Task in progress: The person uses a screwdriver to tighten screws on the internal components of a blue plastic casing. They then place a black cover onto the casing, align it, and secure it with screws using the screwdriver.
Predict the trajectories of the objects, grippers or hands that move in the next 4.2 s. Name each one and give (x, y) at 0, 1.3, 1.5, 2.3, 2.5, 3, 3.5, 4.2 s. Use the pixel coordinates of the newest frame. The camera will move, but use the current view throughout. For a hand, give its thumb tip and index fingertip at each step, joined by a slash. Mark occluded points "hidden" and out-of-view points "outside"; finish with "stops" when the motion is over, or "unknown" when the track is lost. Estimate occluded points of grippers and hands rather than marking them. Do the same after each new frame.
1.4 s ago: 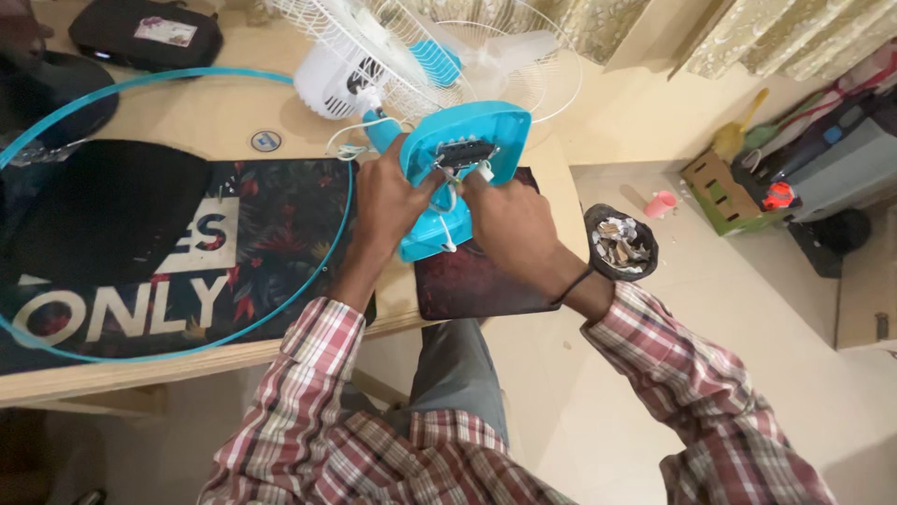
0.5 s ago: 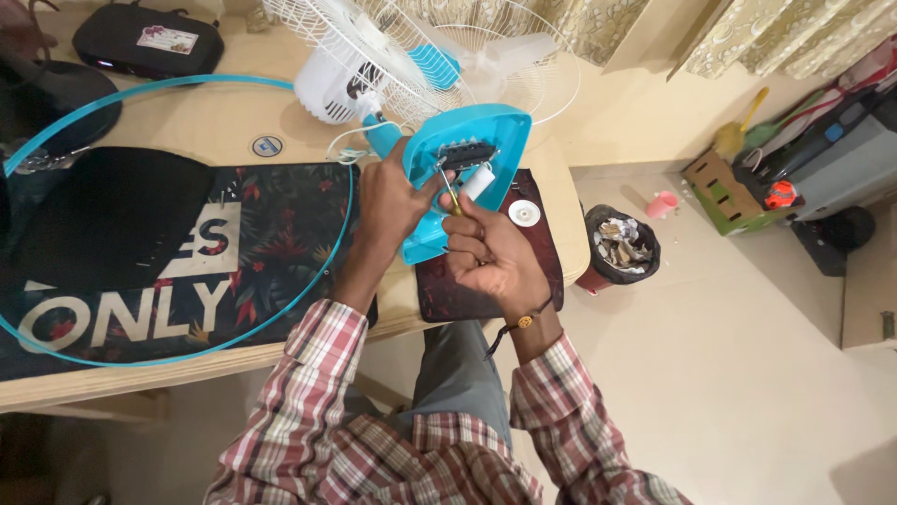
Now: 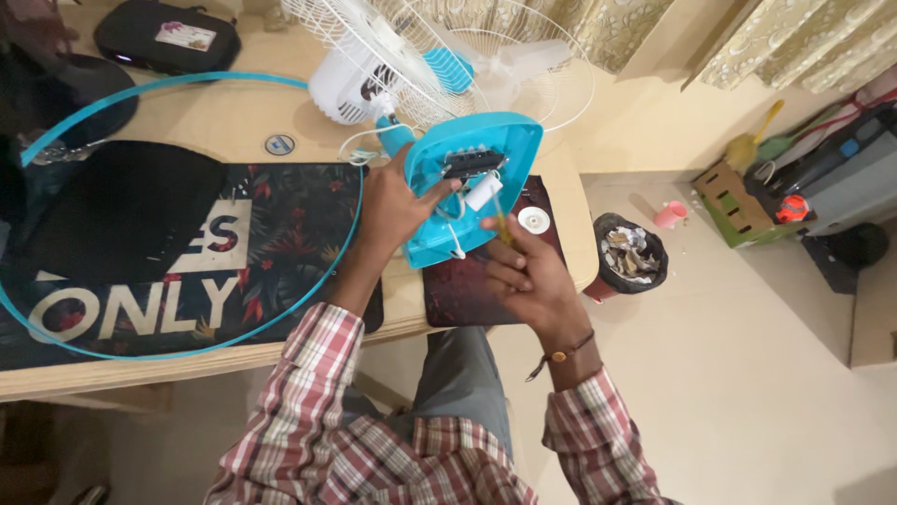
yellow-handled screwdriver: (503, 227) (463, 195) (464, 195) (457, 195) (457, 195) (509, 232) (556, 236) (549, 217)
left hand: (458, 183)/(433, 152) (442, 181)/(430, 150) (444, 182)/(428, 151) (445, 180)/(432, 155) (445, 178)/(429, 147) (445, 181)/(426, 151) (453, 192)/(417, 127) (486, 178)/(504, 118)
right hand: (514, 219)/(488, 227) (470, 211)/(468, 181) (464, 206)/(474, 203) (461, 197)/(464, 220) (461, 195)/(466, 215) (514, 218)/(504, 238) (547, 250)/(549, 241) (545, 227)/(552, 205)

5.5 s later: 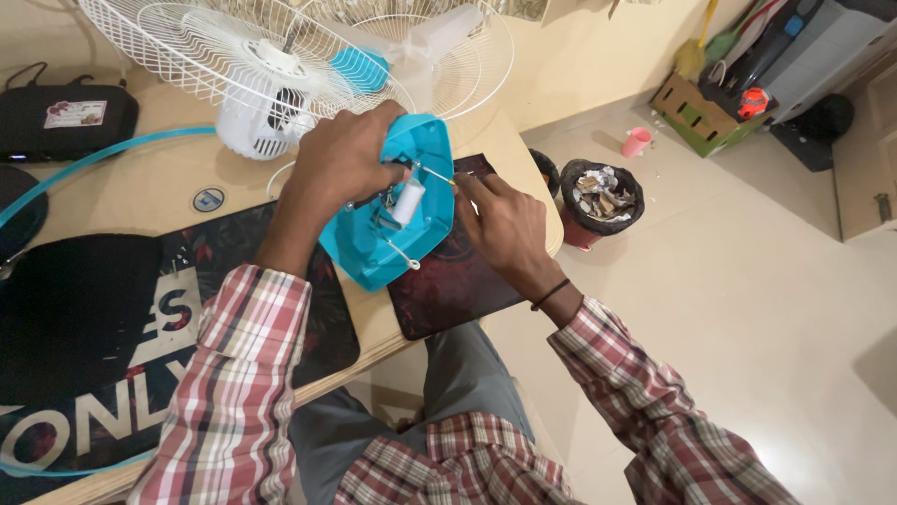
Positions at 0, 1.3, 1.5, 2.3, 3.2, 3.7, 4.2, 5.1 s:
yellow-handled screwdriver: (453, 184) (440, 179) (434, 183) (480, 196) (437, 176) (437, 179) (434, 178) (444, 198)
right hand: (458, 195)/(457, 178) (448, 195)/(458, 193) (434, 180)/(435, 205) (470, 205)/(471, 182) (453, 206)/(439, 170) (453, 208)/(440, 173) (452, 207)/(440, 174) (461, 195)/(427, 199)

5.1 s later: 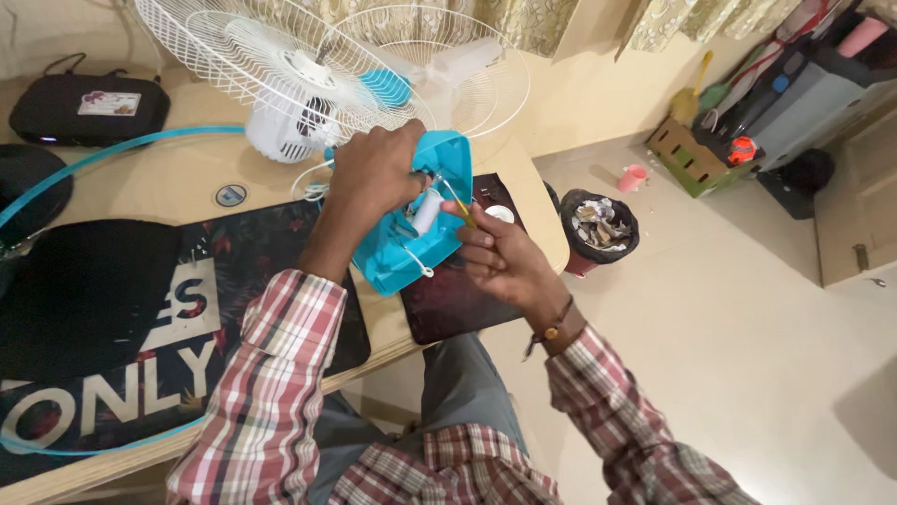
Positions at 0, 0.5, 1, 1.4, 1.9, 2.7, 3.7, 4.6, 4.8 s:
yellow-handled screwdriver: (464, 209) (464, 197) (462, 193) (463, 194) (460, 193) (479, 216) (465, 189) (455, 192) (455, 192)
right hand: (480, 207)/(448, 209) (480, 223)/(468, 187) (475, 217)/(465, 182) (474, 214)/(464, 180) (458, 199)/(459, 201) (482, 228)/(481, 228) (476, 214)/(468, 183) (477, 221)/(464, 186) (467, 211)/(460, 192)

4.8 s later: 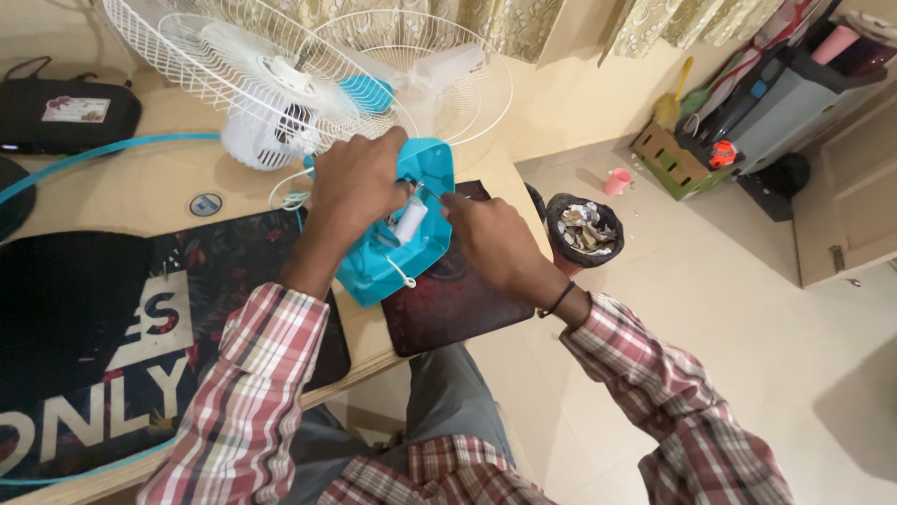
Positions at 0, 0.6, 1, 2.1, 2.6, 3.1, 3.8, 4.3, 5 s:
yellow-handled screwdriver: (439, 198) (445, 216) (502, 201) (447, 203) (445, 201) (441, 202) (439, 224) (467, 183) (447, 202)
right hand: (451, 217)/(444, 198) (462, 217)/(431, 218) (501, 209)/(495, 193) (455, 220)/(452, 192) (452, 220)/(449, 191) (449, 217)/(454, 210) (448, 217)/(435, 227) (477, 215)/(471, 175) (457, 223)/(451, 192)

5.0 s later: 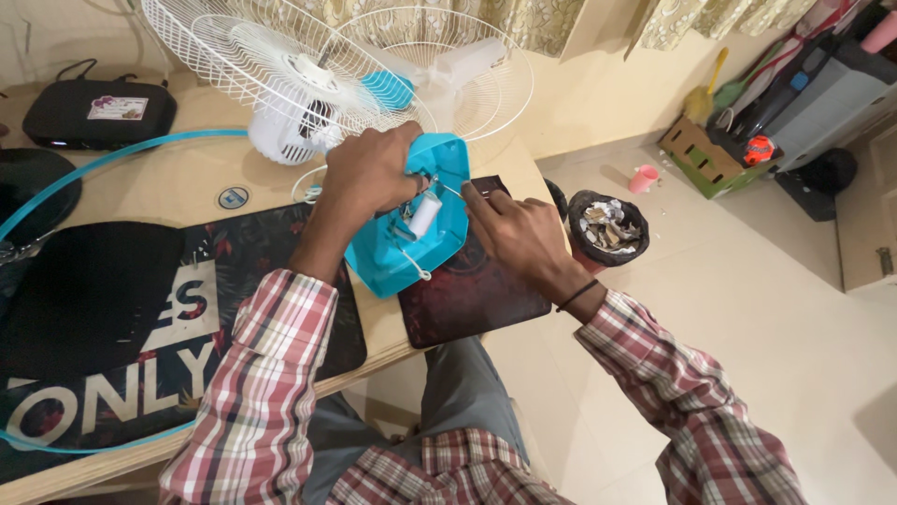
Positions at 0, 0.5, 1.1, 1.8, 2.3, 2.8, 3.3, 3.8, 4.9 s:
yellow-handled screwdriver: (461, 195) (462, 194) (448, 214) (478, 172) (458, 189) (453, 189) (455, 190) (453, 216) (452, 192)
right hand: (471, 217)/(465, 185) (473, 216)/(470, 194) (456, 204)/(440, 214) (495, 203)/(487, 172) (474, 214)/(462, 182) (486, 216)/(462, 178) (467, 209)/(464, 194) (466, 207)/(434, 207) (478, 224)/(457, 185)

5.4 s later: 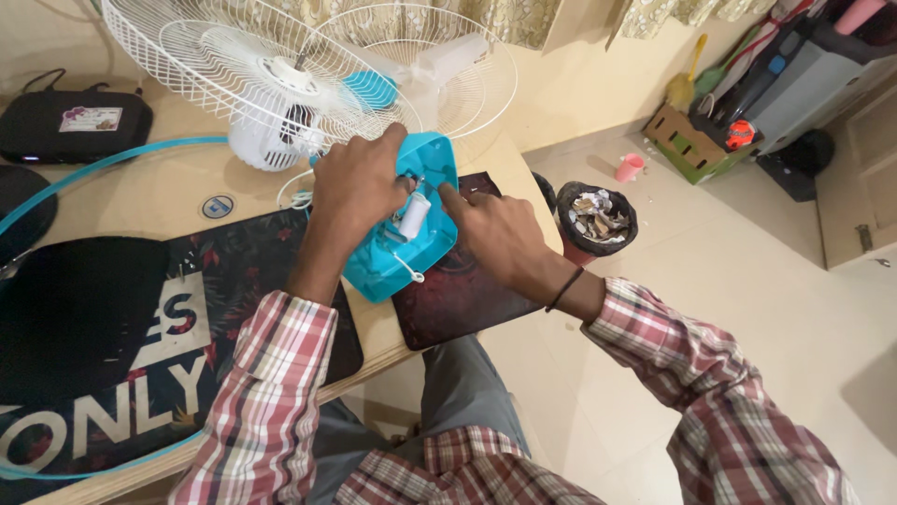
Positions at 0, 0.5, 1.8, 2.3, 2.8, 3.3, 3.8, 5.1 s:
yellow-handled screwdriver: (437, 191) (446, 210) (452, 189) (451, 186) (444, 187) (446, 194) (440, 205) (449, 184)
left hand: (413, 183)/(395, 146) (411, 180)/(395, 143) (412, 192)/(405, 127) (410, 192)/(402, 129) (410, 191)/(399, 132) (411, 190)/(400, 129) (406, 191)/(398, 136) (415, 177)/(395, 146)
right hand: (458, 223)/(447, 185) (460, 199)/(430, 207) (456, 209)/(452, 178) (454, 206)/(449, 175) (449, 204)/(450, 176) (453, 188)/(429, 205) (457, 198)/(426, 199) (455, 206)/(454, 178)

